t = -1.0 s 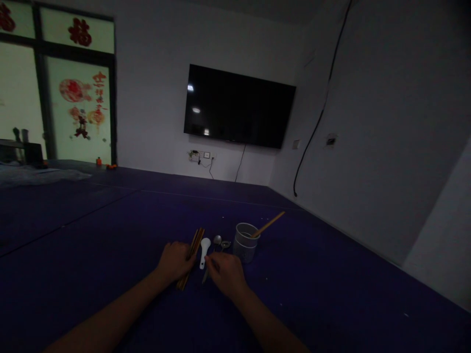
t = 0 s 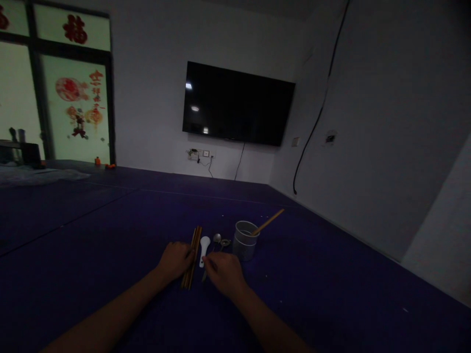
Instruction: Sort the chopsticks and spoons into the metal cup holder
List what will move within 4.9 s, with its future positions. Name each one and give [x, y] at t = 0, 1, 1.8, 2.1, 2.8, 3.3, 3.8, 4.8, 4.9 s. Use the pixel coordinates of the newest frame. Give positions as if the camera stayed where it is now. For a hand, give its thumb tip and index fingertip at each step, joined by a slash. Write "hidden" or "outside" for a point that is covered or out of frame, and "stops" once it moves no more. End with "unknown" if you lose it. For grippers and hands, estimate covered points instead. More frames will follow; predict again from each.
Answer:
right hand: [205, 258]/[208, 269] [199, 266]/[204, 274] [200, 266]/[205, 275] [197, 271]/[202, 277] [196, 272]/[200, 278] [196, 272]/[200, 278] stops

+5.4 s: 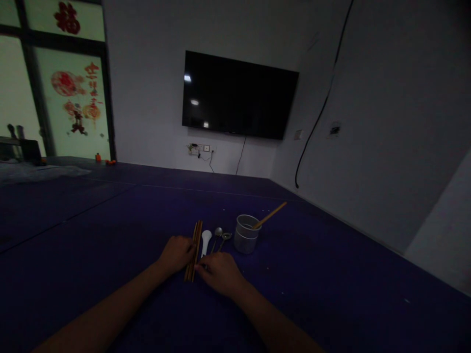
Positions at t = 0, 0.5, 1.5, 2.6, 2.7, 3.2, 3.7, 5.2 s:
pair of wooden chopsticks: [191, 250] [191, 250] [191, 250] [191, 251] [189, 251] [189, 250] [190, 249] [292, 226]
left hand: [195, 247]/[191, 255] [195, 247]/[191, 256] [195, 246]/[190, 254] [194, 246]/[187, 252] [194, 246]/[186, 252] [193, 247]/[185, 253] [193, 246]/[186, 250] [199, 236]/[193, 243]
right hand: [196, 268]/[198, 270] [196, 269]/[197, 270] [194, 271]/[196, 271] [196, 269]/[199, 272] [196, 269]/[199, 272] [196, 268]/[200, 272] [196, 268]/[200, 272] [280, 219]/[271, 220]

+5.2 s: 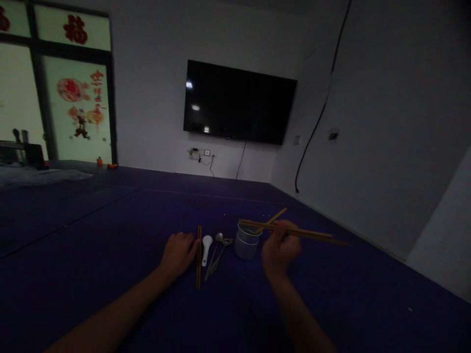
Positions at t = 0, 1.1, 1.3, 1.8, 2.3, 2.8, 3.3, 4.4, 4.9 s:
pair of wooden chopsticks: [292, 231] [269, 222] [269, 222] [269, 221] [270, 223] [264, 214] stops
pair of wooden chopsticks: [199, 256] [199, 256] [199, 256] [199, 256] [199, 256] [199, 256] [196, 255] [192, 245] [224, 234]
left hand: [199, 241]/[193, 248] [200, 250]/[193, 260] [200, 251]/[193, 260] [200, 251]/[193, 259] [200, 251]/[193, 259] [204, 252]/[193, 260] [201, 253]/[193, 259] [191, 252]/[188, 258] [207, 251]/[207, 254]
right hand: [280, 224]/[271, 225] [259, 222]/[260, 231] [261, 221]/[260, 231] [258, 222]/[261, 231] [271, 218]/[287, 217] [241, 242]/[241, 232] [209, 255]/[210, 264] [211, 253]/[212, 263] [226, 237]/[222, 235]

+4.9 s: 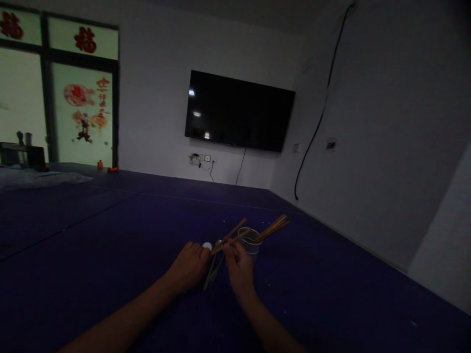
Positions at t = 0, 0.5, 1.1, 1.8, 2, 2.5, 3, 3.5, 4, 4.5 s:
pair of wooden chopsticks: [224, 242] [291, 244] [270, 228] [273, 230] [274, 232] [278, 235] [276, 233] [280, 237] stops
left hand: [206, 259]/[206, 262] [203, 252]/[204, 246] [204, 255]/[201, 259] [203, 257]/[201, 261] [204, 258]/[201, 260] [204, 258]/[201, 262] [204, 258]/[200, 263] [204, 259]/[200, 265] [202, 262]/[199, 268] [202, 265]/[200, 270]
right hand: [226, 245]/[222, 243] [283, 232]/[272, 237] [259, 225]/[259, 239] [264, 227]/[275, 227] [266, 226]/[282, 227] [277, 225]/[294, 226] [277, 228]/[293, 225] [246, 244]/[246, 232] [206, 269]/[202, 268] [205, 270]/[203, 274]

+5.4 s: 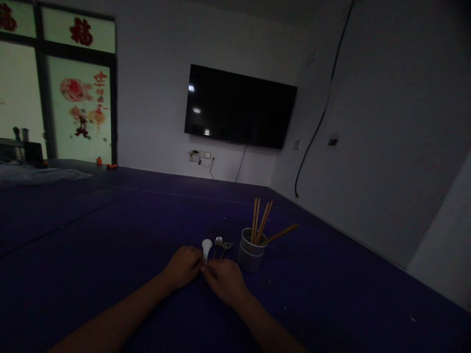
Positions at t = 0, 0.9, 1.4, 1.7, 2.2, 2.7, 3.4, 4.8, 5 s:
white ceramic soup spoon: [205, 252] [205, 252] [205, 252] [205, 251] [204, 249] [200, 251] [204, 241] [261, 235] [257, 238]
left hand: [203, 261]/[199, 267] [203, 262]/[199, 267] [205, 262]/[199, 265] [205, 263]/[201, 261] [203, 264]/[205, 266] [202, 259]/[194, 261] [197, 251]/[194, 258] [208, 258]/[208, 260] [208, 258]/[208, 260]
right hand: [203, 269]/[201, 274] [203, 269]/[202, 273] [210, 260]/[210, 267] [215, 257]/[215, 265] [214, 259]/[214, 264] [214, 258]/[214, 265] [211, 258]/[211, 264] [265, 227]/[264, 230] [261, 227]/[258, 232]

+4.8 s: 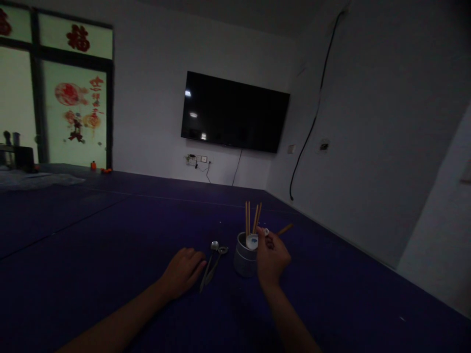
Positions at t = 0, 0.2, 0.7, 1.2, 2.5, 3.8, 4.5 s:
white ceramic soup spoon: [257, 238] [253, 241] [259, 238] [258, 240] [246, 244] stops
left hand: [205, 263]/[204, 265] [205, 263]/[204, 265] [206, 265]/[202, 271] [205, 270]/[201, 276] [203, 272]/[200, 277] [208, 277]/[198, 278] [203, 278]/[197, 282]
right hand: [260, 230]/[260, 233] [257, 231]/[254, 235] [257, 234]/[256, 241] [256, 237]/[254, 236] [208, 261]/[208, 267] [219, 266]/[214, 269] [218, 272]/[213, 275]

